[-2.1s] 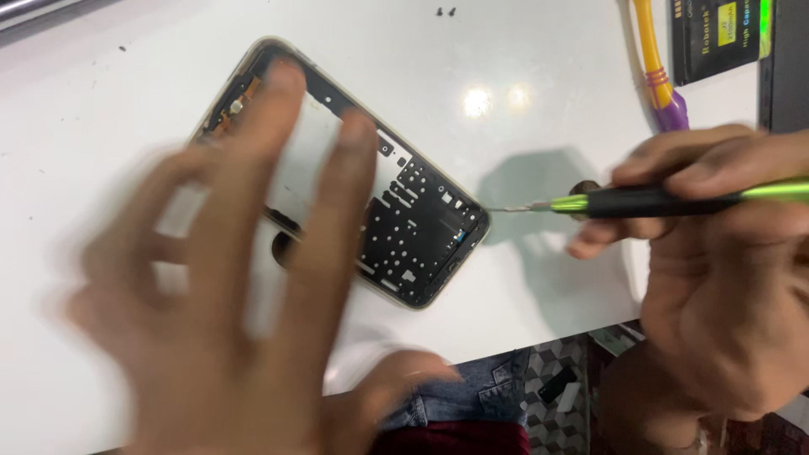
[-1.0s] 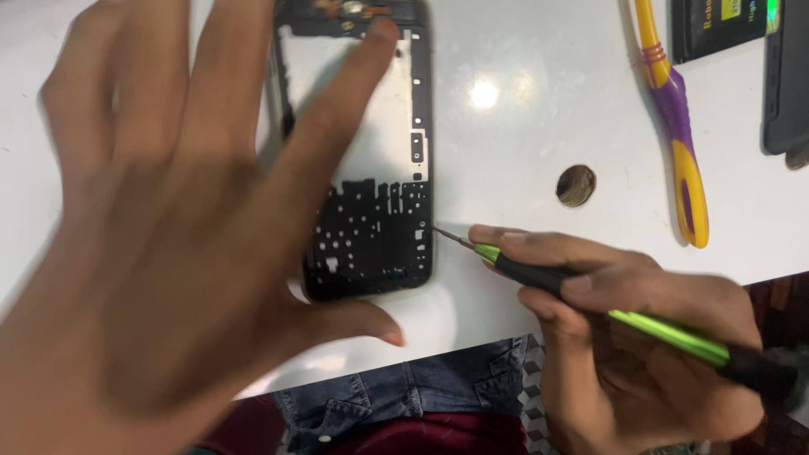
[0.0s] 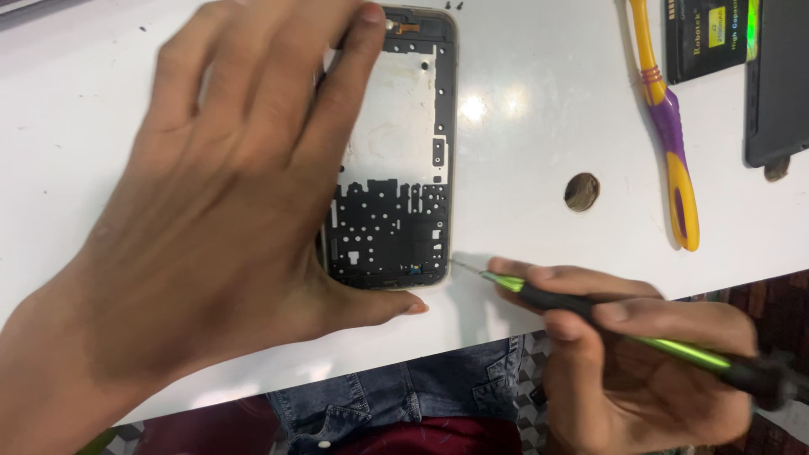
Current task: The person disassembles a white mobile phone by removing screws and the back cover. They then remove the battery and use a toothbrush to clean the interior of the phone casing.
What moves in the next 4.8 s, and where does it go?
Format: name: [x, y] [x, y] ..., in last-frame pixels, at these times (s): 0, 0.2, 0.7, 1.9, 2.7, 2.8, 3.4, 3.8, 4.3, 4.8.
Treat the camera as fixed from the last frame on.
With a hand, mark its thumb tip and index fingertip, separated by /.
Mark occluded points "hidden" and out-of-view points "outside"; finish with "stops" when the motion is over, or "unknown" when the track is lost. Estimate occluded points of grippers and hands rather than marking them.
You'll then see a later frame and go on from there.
opened phone body: [384, 147] [391, 148] [386, 148] [404, 158] [404, 150] [404, 149] [405, 158] [403, 154] [415, 147] [420, 145]
green and black screwdriver: [613, 326] [610, 342] [481, 377] [568, 340] [526, 390] [523, 395] [547, 375] [569, 344] [523, 341] [541, 351]
left hand: [411, 324]/[357, 24] [409, 327]/[364, 28] [426, 318]/[371, 30] [433, 286]/[398, 43] [475, 315]/[425, 70] [473, 313]/[425, 70] [388, 351]/[404, 85] [434, 345]/[410, 78] [429, 324]/[400, 69] [417, 313]/[406, 68]
right hand: [573, 306]/[617, 308] [550, 310]/[596, 314] [470, 366]/[470, 336] [545, 330]/[586, 339] [505, 369]/[498, 357] [492, 358]/[488, 350] [518, 366]/[555, 349] [541, 346]/[558, 343] [517, 337]/[532, 325] [531, 369]/[539, 342]

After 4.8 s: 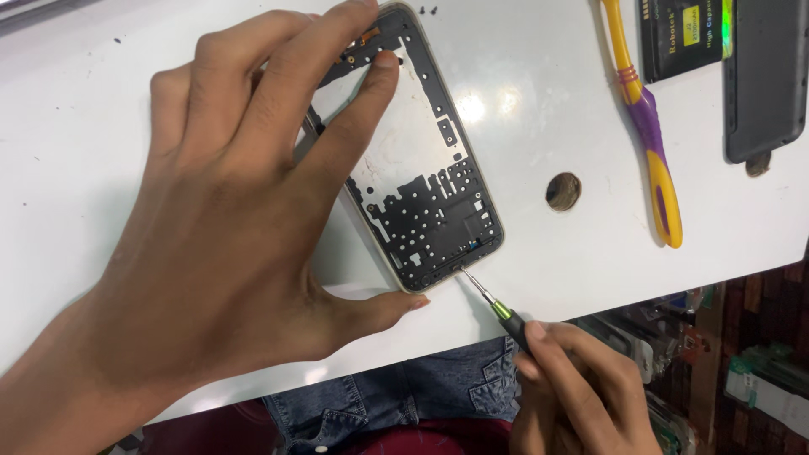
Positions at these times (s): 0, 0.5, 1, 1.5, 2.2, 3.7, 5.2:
opened phone body: [403, 150] [400, 153] [399, 149] [392, 159] [398, 148] [417, 195] [406, 203]
green and black screwdriver: [531, 346] [534, 360] [564, 368] [529, 371] [484, 349] [580, 364] [521, 332]
left hand: [407, 310]/[387, 80] [409, 316]/[380, 90] [408, 318]/[379, 91] [404, 318]/[367, 91] [410, 301]/[373, 85] [421, 289]/[411, 124] [407, 294]/[390, 146]
right hand: [522, 364]/[528, 337] [540, 396]/[528, 355] [535, 402]/[512, 337] [529, 395]/[513, 339] [483, 345]/[495, 331] [595, 405]/[578, 350] [506, 327]/[515, 295]

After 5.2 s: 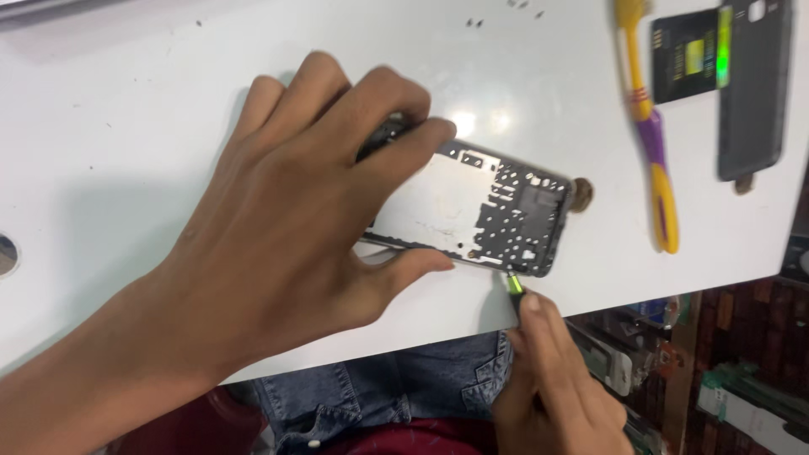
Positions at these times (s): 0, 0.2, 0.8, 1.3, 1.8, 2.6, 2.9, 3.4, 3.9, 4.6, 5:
opened phone body: [449, 196] [459, 195] [452, 196] [452, 194] [450, 196] [463, 201] [466, 203] [477, 196] [468, 195] [466, 194] [476, 202]
green and black screwdriver: [533, 329] [558, 345] [569, 351] [579, 343] [674, 275] [597, 270] [604, 269] [626, 243] [619, 231] [597, 340] [585, 355]
left hand: [441, 282]/[440, 142] [449, 281]/[444, 131] [455, 280]/[453, 139] [452, 282]/[453, 139] [451, 282]/[452, 143] [453, 283]/[453, 143] [456, 287]/[453, 143] [432, 324]/[451, 105] [379, 308]/[400, 194] [445, 356]/[399, 233] [440, 316]/[407, 244]
right hand: [519, 324]/[530, 293] [549, 341]/[557, 308] [562, 339]/[554, 320] [577, 335]/[560, 316] [578, 301]/[604, 238] [556, 266]/[547, 230] [560, 259]/[571, 236] [583, 221]/[577, 207] [594, 224]/[570, 208] [541, 333]/[550, 293] [553, 372]/[538, 334]

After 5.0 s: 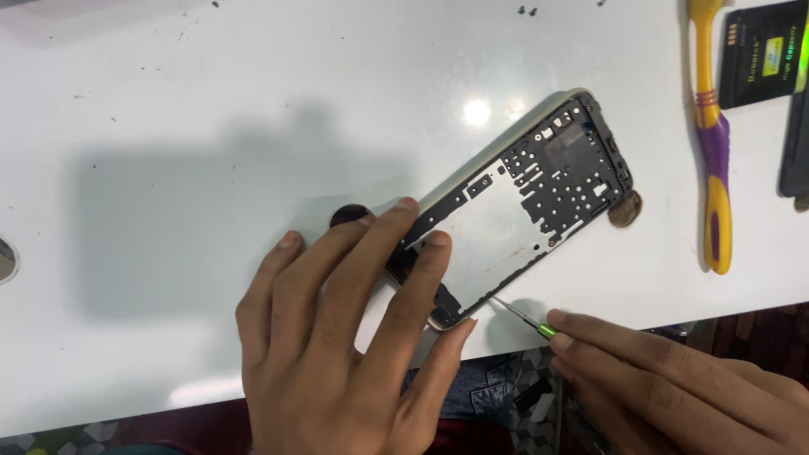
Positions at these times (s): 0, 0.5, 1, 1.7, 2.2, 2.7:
green and black screwdriver: [607, 372] [607, 367] [603, 360] [605, 353] [567, 363] [573, 394]
left hand: [462, 329]/[431, 252] [463, 322]/[438, 247] [460, 323]/[438, 251] [454, 328]/[438, 253] [459, 328]/[439, 258] [484, 365]/[445, 257]
right hand: [571, 385]/[558, 346] [579, 396]/[555, 342] [567, 377]/[560, 345] [543, 361]/[530, 328] [526, 346]/[532, 319] [535, 395]/[534, 351]

